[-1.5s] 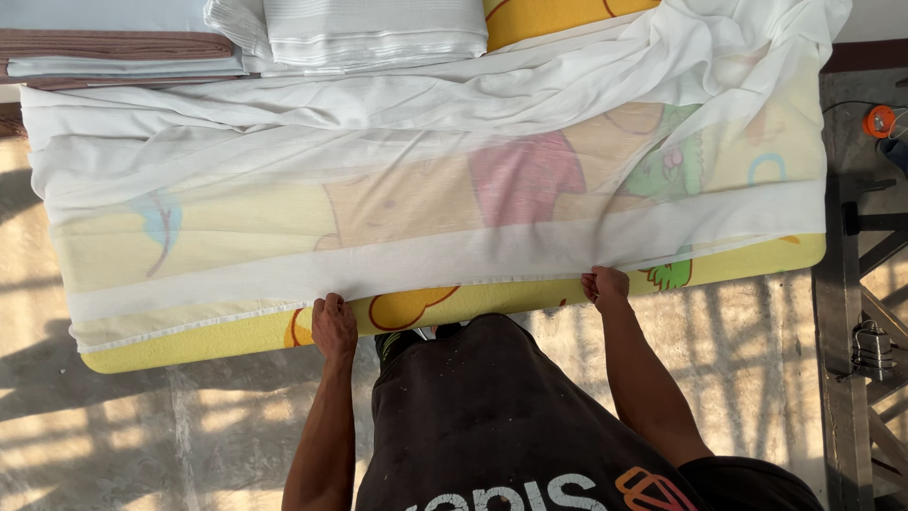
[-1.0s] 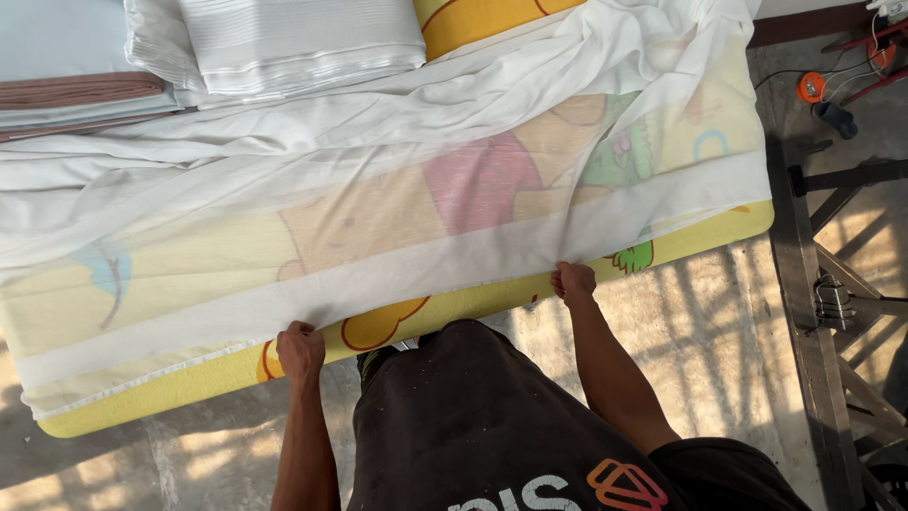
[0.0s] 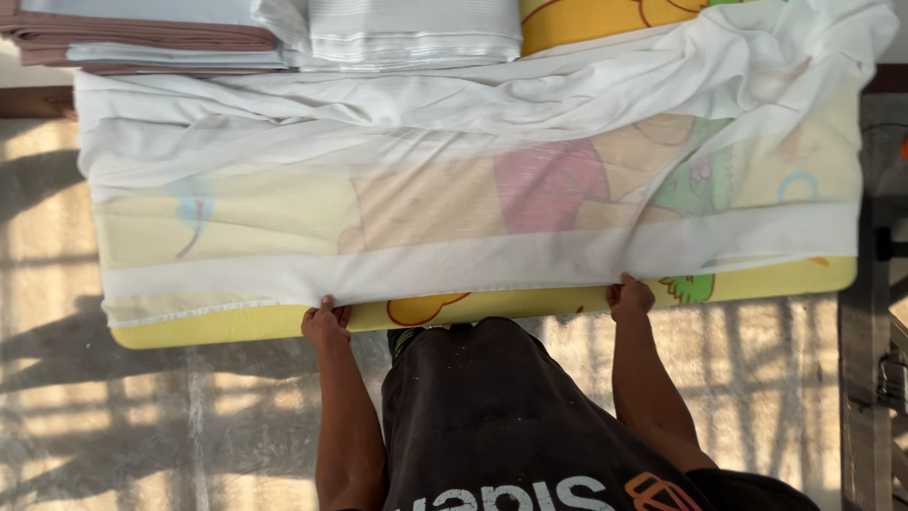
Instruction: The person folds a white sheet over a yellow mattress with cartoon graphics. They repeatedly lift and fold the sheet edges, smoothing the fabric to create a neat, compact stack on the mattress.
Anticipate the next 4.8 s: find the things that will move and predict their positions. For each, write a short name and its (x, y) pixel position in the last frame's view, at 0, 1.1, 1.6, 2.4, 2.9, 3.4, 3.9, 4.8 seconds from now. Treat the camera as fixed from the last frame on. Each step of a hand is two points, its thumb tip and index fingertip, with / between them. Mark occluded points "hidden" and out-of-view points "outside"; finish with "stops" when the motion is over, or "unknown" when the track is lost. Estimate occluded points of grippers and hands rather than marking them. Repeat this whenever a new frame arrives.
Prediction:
white sheer sheet: (475, 177) (452, 202) (452, 194) (455, 179) (456, 193) (470, 178) (451, 180) (450, 179)
left hand: (326, 295)/(321, 301) (288, 304)/(276, 315) (240, 278)/(236, 293) (217, 284)/(213, 292) (254, 279)/(250, 291) (217, 246)/(222, 244) (230, 289)/(238, 277) (234, 286)/(243, 285)
right hand: (625, 268)/(626, 275) (612, 280)/(614, 288) (612, 274)/(615, 281) (629, 273)/(641, 284) (638, 267)/(640, 277) (683, 223)/(685, 227) (655, 259)/(658, 264) (665, 268)/(658, 276)

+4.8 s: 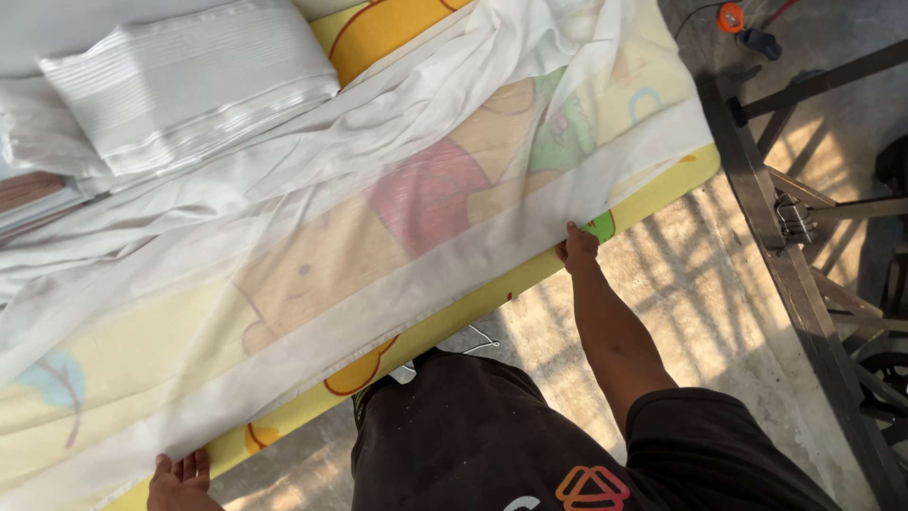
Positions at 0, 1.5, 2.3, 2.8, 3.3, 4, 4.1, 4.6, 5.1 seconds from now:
white sheer sheet: (340, 227) (467, 135) (479, 143) (421, 183) (357, 188) stops
right hand: (569, 220)/(567, 230) (742, 143)/(748, 150) (713, 118)/(716, 117) (690, 117)/(698, 111) (589, 231)/(585, 221) (534, 290)/(539, 274) (520, 287)/(526, 272) (365, 361)/(374, 347) (255, 432)/(267, 414)

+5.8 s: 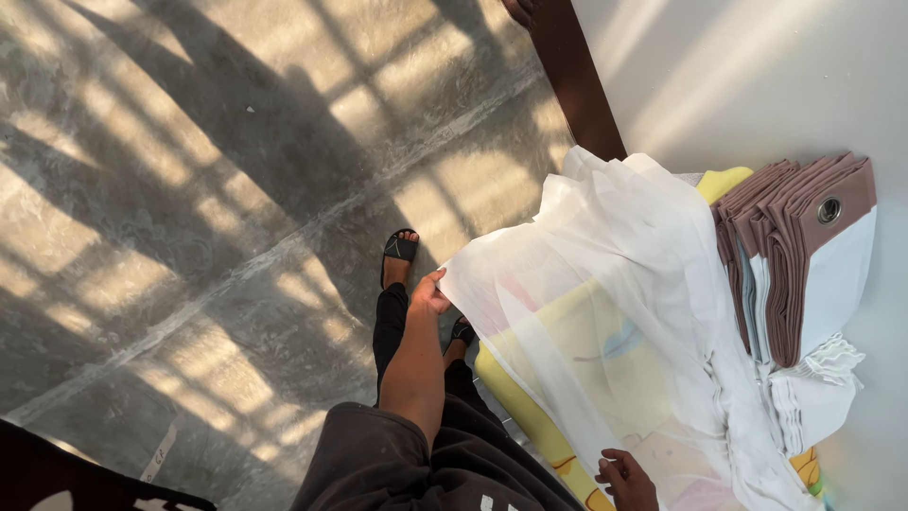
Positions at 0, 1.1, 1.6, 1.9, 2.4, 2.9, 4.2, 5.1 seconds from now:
white sheer sheet: (638, 334) (722, 368) (725, 372) (742, 380) (756, 414) (746, 424) (769, 418) (742, 409)
left hand: (446, 264)/(452, 264) (551, 217)/(525, 235) (575, 233)/(545, 252) (588, 231)/(562, 259) (598, 254)/(579, 268) (574, 253)/(577, 263) (565, 228)/(553, 219) (547, 209)/(549, 214)
right hand: (596, 453)/(597, 447) (566, 440)/(561, 435) (568, 423)/(563, 418) (562, 424)/(557, 421) (542, 439)/(537, 436) (537, 456)/(533, 452) (657, 385)/(654, 387) (632, 393)/(625, 394)

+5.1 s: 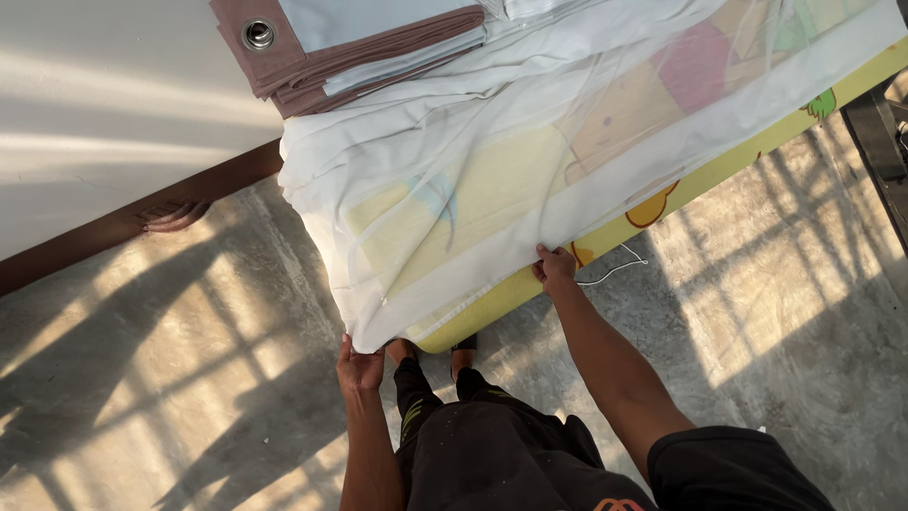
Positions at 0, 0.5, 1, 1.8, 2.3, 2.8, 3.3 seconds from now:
left hand: (343, 334)/(353, 325) (322, 352)/(334, 342) (325, 356)/(332, 346) (323, 353)/(324, 346) (317, 360)/(325, 355) (337, 370)/(346, 364) (326, 361)/(333, 347)
right hand: (539, 243)/(540, 247) (548, 231)/(552, 237) (550, 230)/(553, 229) (554, 229)/(562, 225) (553, 235)/(559, 230) (553, 243)/(559, 239) (553, 244)/(558, 251)

